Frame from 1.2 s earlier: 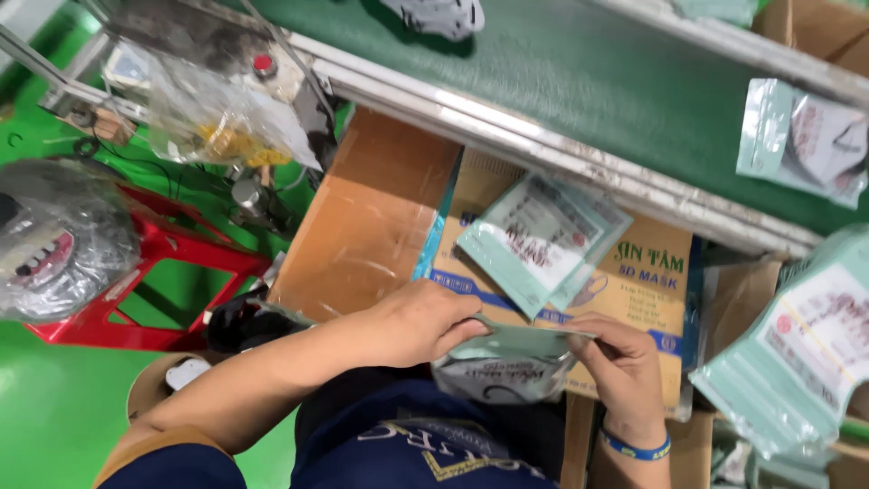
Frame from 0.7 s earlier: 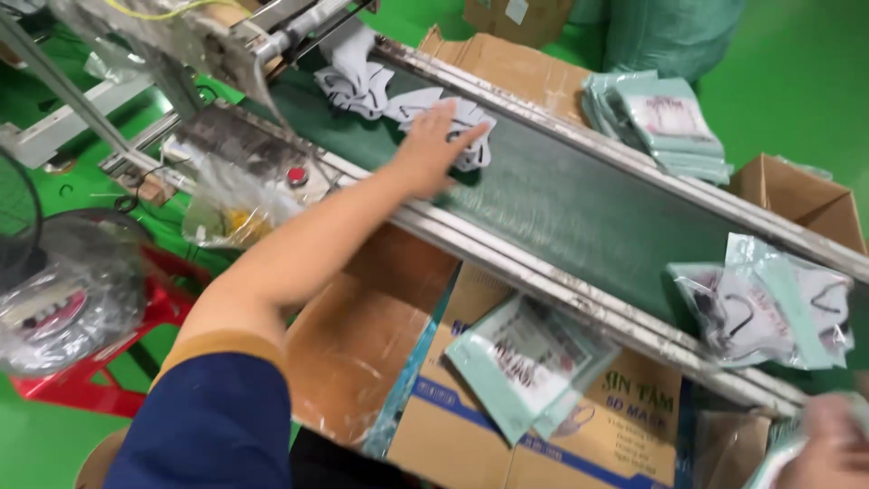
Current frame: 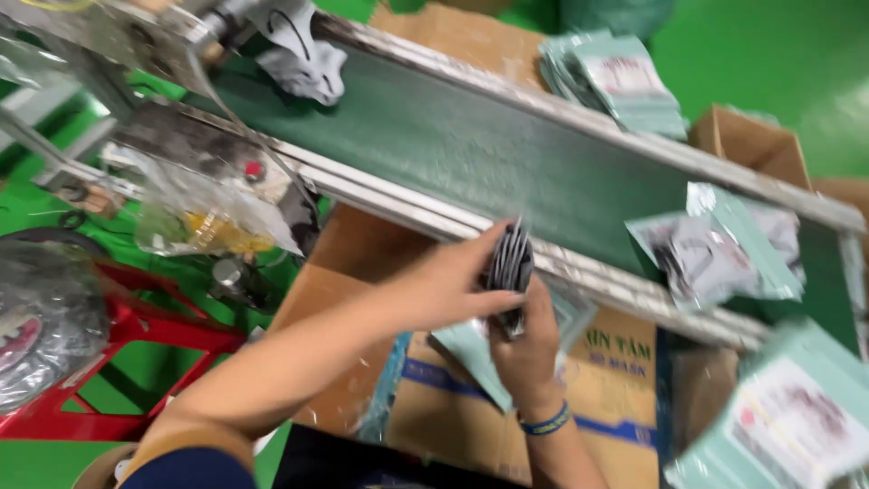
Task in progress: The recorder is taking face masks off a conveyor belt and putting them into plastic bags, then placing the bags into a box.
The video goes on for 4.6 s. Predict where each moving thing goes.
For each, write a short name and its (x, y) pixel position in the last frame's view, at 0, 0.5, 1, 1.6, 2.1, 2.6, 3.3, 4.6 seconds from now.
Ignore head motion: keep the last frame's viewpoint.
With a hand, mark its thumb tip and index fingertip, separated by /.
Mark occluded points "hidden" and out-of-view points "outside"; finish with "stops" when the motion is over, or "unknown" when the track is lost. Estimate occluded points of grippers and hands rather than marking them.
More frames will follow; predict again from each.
stack of grey face masks: (509, 272) (409, 388) (390, 405) (396, 401) (407, 397) (415, 434) (396, 403) outside
mint-green plastic mask bag: (482, 346) (482, 346) (482, 346) (482, 346) (482, 346) (484, 328) (454, 389) (418, 488)
left hand: (512, 306)/(509, 220) (393, 409)/(405, 339) (393, 399)/(395, 361) (395, 388)/(397, 354) (394, 417)/(404, 375) (417, 421)/(461, 360) (413, 386)/(431, 366) (427, 451)/(423, 436)
right hand: (489, 313)/(517, 281) (410, 419)/(432, 352) (409, 430)/(424, 352) (412, 415)/(424, 372) (402, 437)/(414, 386) (470, 373)/(471, 366) (476, 375)/(465, 361) (488, 454)/(478, 438)

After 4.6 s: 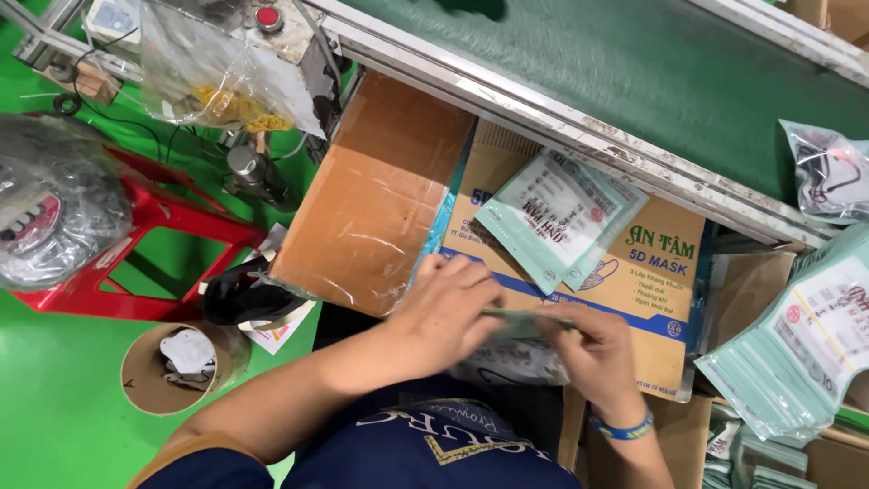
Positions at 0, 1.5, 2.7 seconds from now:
stack of grey face masks: (509, 359) (828, 103) (828, 103)
mint-green plastic mask bag: (513, 345) (835, 105) (835, 105)
stack of grey face masks: hidden (543, 205) (459, 298)
left hand: (493, 323)/(489, 310) (519, 196)/(508, 96) (438, 335)/(453, 255)
right hand: (546, 330)/(538, 315) (549, 232)/(558, 206) (441, 332)/(444, 303)

